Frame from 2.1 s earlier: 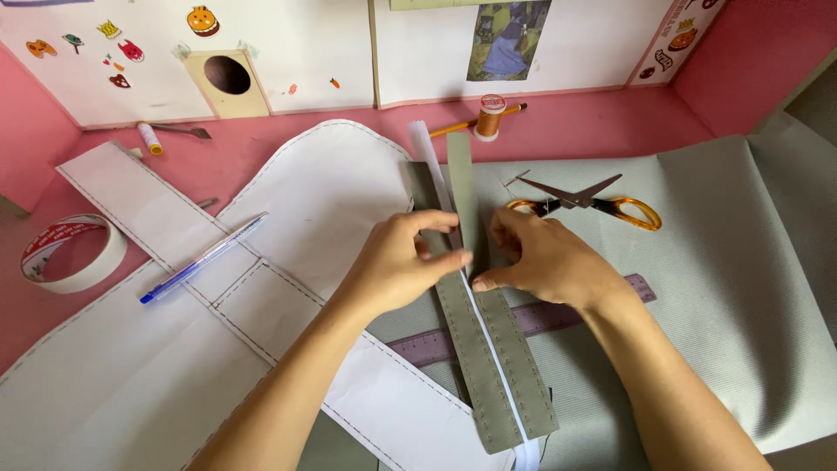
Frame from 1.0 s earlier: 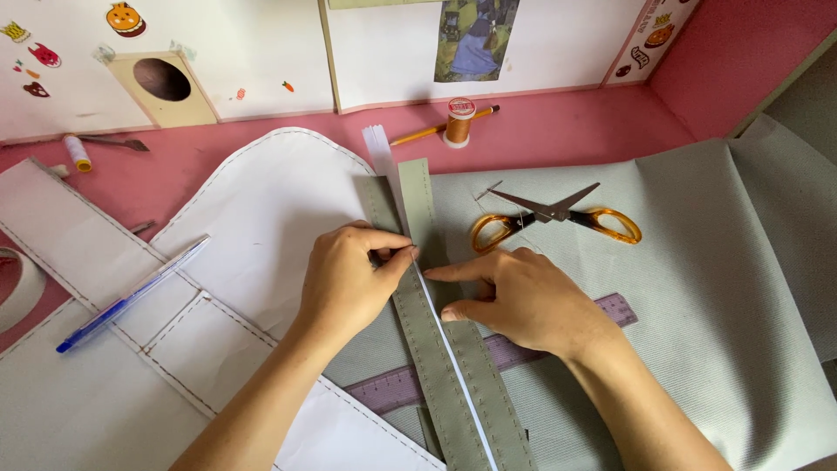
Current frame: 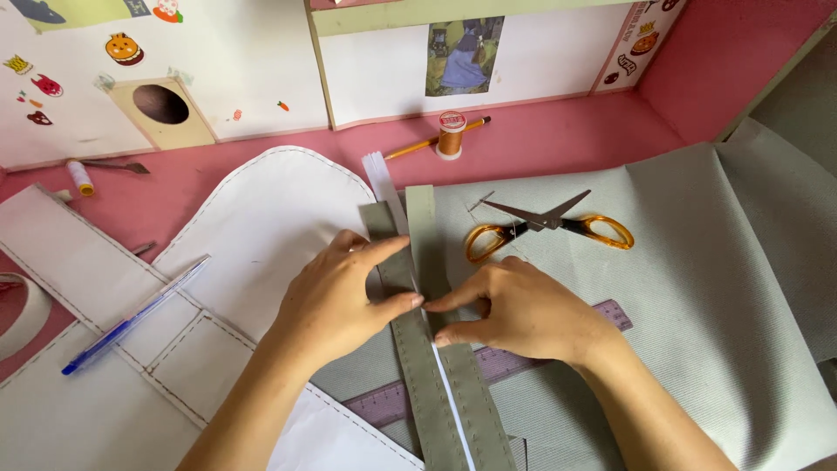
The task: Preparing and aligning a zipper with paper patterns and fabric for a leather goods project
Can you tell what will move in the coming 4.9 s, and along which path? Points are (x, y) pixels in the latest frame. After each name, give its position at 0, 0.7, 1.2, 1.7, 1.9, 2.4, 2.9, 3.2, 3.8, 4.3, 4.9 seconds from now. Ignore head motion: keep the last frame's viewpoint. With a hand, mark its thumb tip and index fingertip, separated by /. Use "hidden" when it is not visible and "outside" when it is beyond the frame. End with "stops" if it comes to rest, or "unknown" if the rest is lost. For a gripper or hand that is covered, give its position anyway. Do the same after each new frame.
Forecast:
white zipper with grey-green leather strips: (434, 347) (449, 369) stops
left hand: (414, 298)/(404, 241) (439, 350)/(437, 268) (440, 352)/(426, 257) (441, 353)/(417, 245) (438, 353)/(415, 250) (438, 352)/(411, 256) (439, 351)/(413, 249) (439, 354)/(413, 256) stops
right hand: (434, 333)/(427, 312) (460, 283)/(460, 206) (455, 277)/(454, 218) (451, 276)/(454, 223) (462, 258)/(458, 224) (452, 256)/(460, 236) (453, 261)/(456, 232) (455, 255)/(453, 229) (469, 234)/(454, 219) (448, 275)/(449, 237) (447, 265)/(449, 229)

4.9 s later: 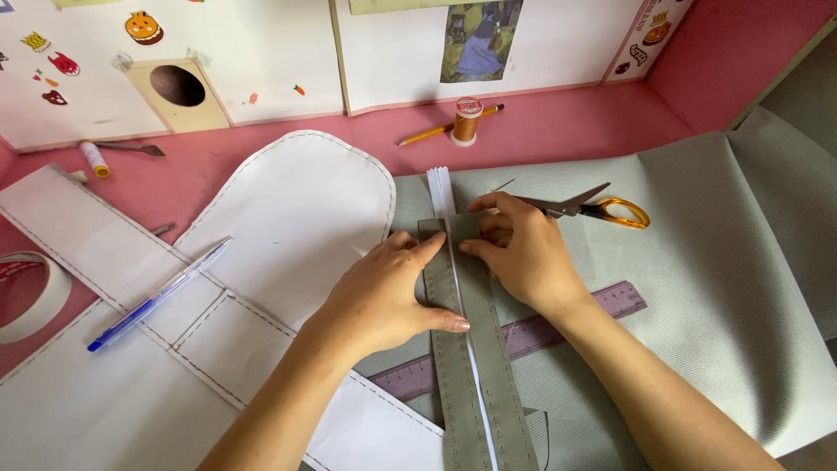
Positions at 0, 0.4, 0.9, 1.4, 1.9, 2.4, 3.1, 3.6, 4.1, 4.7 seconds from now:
white zipper with grey-green leather strips: (471, 351) (470, 353) (472, 356) (472, 358) (471, 362) (478, 393) (475, 404) (470, 402) (471, 393) (446, 363)
left hand: (463, 329)/(438, 238) (462, 329)/(437, 238) (463, 330)/(435, 239) (467, 333)/(435, 240) (465, 337)/(438, 245) (473, 302)/(442, 237) (469, 309)/(444, 245) (460, 296)/(465, 271) (460, 294)/(466, 269) (460, 329)/(397, 210)
right hand: (466, 248)/(467, 212) (467, 236)/(471, 216) (461, 231)/(469, 212) (462, 246)/(452, 235) (457, 254)/(450, 247) (515, 437)/(489, 339) (486, 433)/(475, 352) outside/(473, 384) outside/(494, 432) (533, 277)/(523, 251)

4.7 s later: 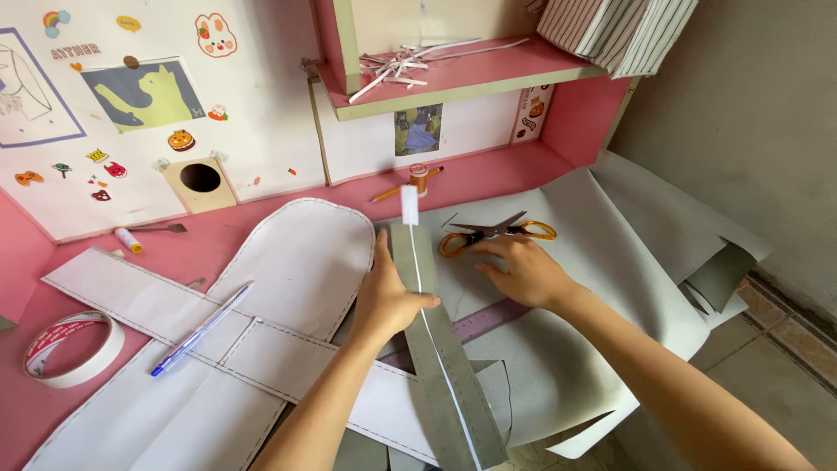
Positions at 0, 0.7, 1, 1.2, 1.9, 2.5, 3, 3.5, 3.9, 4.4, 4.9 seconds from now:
white zipper with grey-green leather strips: (430, 334) (368, 283) (348, 284) (341, 296) (379, 282) (337, 279) (345, 273) (340, 252) (313, 217) (336, 217) (356, 227)
sewing needle with thread: (450, 220) hidden hidden hidden hidden hidden (448, 229) (445, 203) (443, 182) (399, 236) (406, 242)
left hand: (435, 305)/(381, 235) (350, 203)/(368, 226) (332, 214)/(356, 232) (298, 228)/(339, 194) (295, 208)/(353, 216) (318, 209)/(315, 210) (338, 203)/(330, 211) (319, 190)/(323, 195) (296, 193)/(292, 178) (311, 198)/(313, 171) (387, 234)/(363, 213)
right hand: (478, 266)/(469, 251) (376, 277)/(424, 277) (372, 274)/(414, 281) (362, 303)/(412, 290) (369, 255)/(393, 261) (444, 208)/(447, 211) (453, 229)/(450, 231) (434, 222)/(433, 222) (443, 192)/(437, 199) (404, 230)/(404, 239) (415, 239)/(418, 244)

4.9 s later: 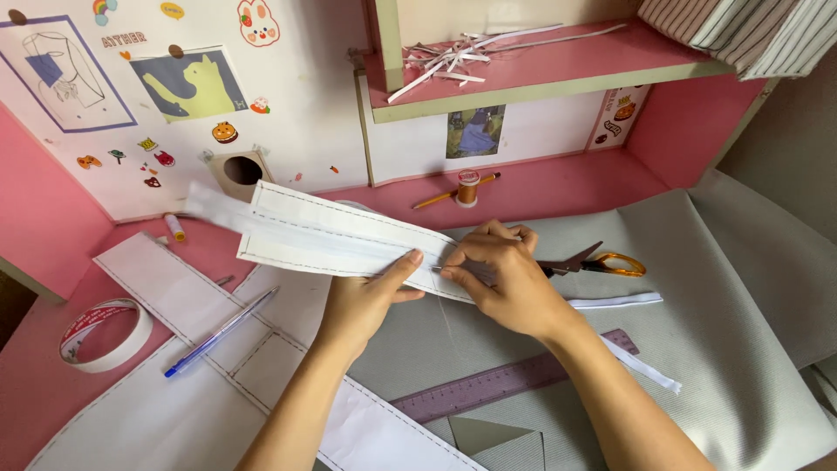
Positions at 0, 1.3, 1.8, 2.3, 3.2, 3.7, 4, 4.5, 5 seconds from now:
white zipper with grey-green leather strips: (379, 249) (382, 255) (381, 256) (387, 260) (418, 302) (407, 285) (407, 277) (398, 262) (424, 309)
left hand: (415, 260)/(393, 228) (406, 251)/(378, 228) (405, 246)/(383, 225) (420, 255)/(401, 238) (437, 287)/(439, 263) (426, 279)/(426, 259) (427, 264)/(431, 263) (425, 251)/(430, 263) (428, 278)/(435, 274)
right hand: (445, 272)/(448, 278) (436, 265)/(424, 280) (436, 265)/(423, 277) (438, 264)/(426, 276) (430, 263)/(425, 283) (435, 269)/(430, 283) (438, 261)/(432, 282) (435, 266)/(426, 278) (499, 211)/(494, 207)

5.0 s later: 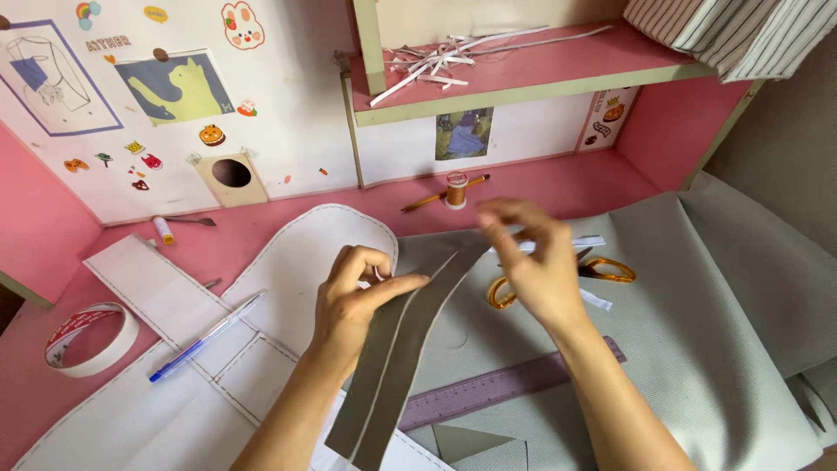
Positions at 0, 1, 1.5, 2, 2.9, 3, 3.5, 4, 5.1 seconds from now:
white zipper with grey-green leather strips: (405, 314) (386, 265) (370, 262) (374, 257) (354, 251) (352, 251) (354, 253) (381, 287) (386, 293)
sewing needle with thread: hidden (604, 188) (640, 183) (572, 177) (408, 262) (408, 261) (409, 261) (417, 275) (473, 250)
left hand: (410, 283)/(417, 279) (407, 270)/(397, 251) (381, 265)/(373, 252) (399, 261)/(392, 261) (396, 244)/(395, 246) (396, 245)/(391, 241) (396, 251)/(399, 248) (399, 273)/(402, 278) (385, 281)/(399, 272)
right hand: (481, 216)/(477, 211) (614, 190)/(608, 194) (640, 187)/(637, 199) (572, 193)/(570, 178) (419, 272)/(406, 278) (421, 273)/(408, 278) (422, 272)/(406, 279) (427, 276)/(416, 286) (485, 255)/(472, 255)

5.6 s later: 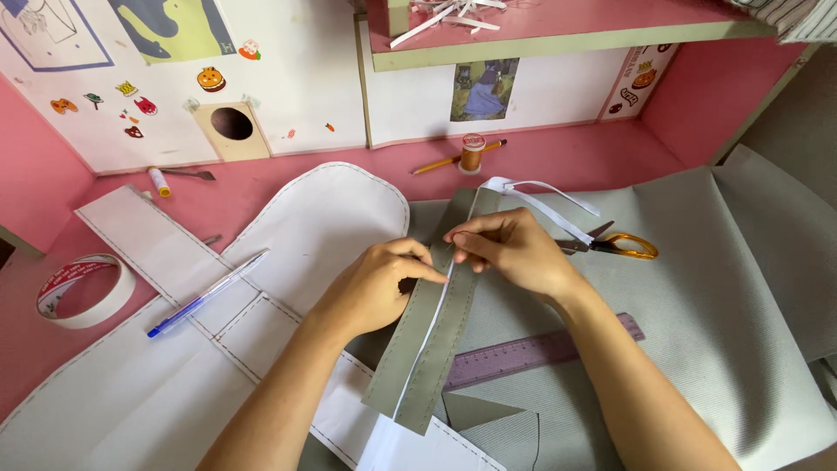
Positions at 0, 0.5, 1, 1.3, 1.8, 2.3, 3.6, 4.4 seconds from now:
white zipper with grey-green leather strips: (439, 298) (442, 299) (441, 299) (441, 300) (439, 290) (435, 263) (385, 210) (379, 224)
sewing needle with thread: (449, 243) (446, 260) (443, 260) (442, 263) (442, 262) hidden (418, 222) (429, 230)
left hand: (417, 291)/(435, 284) (428, 296)/(434, 285) (429, 293)/(435, 284) (430, 295)/(438, 284) (420, 273)/(442, 271) (415, 260)/(436, 255) (401, 207)/(398, 202) (417, 223)/(420, 224)
right hand: (456, 240)/(444, 239) (445, 254)/(440, 259) (446, 256)/(439, 258) (448, 257)/(439, 256) (443, 258)/(435, 257) (440, 250)/(440, 252) (473, 211)/(475, 196) (441, 238)/(436, 235)

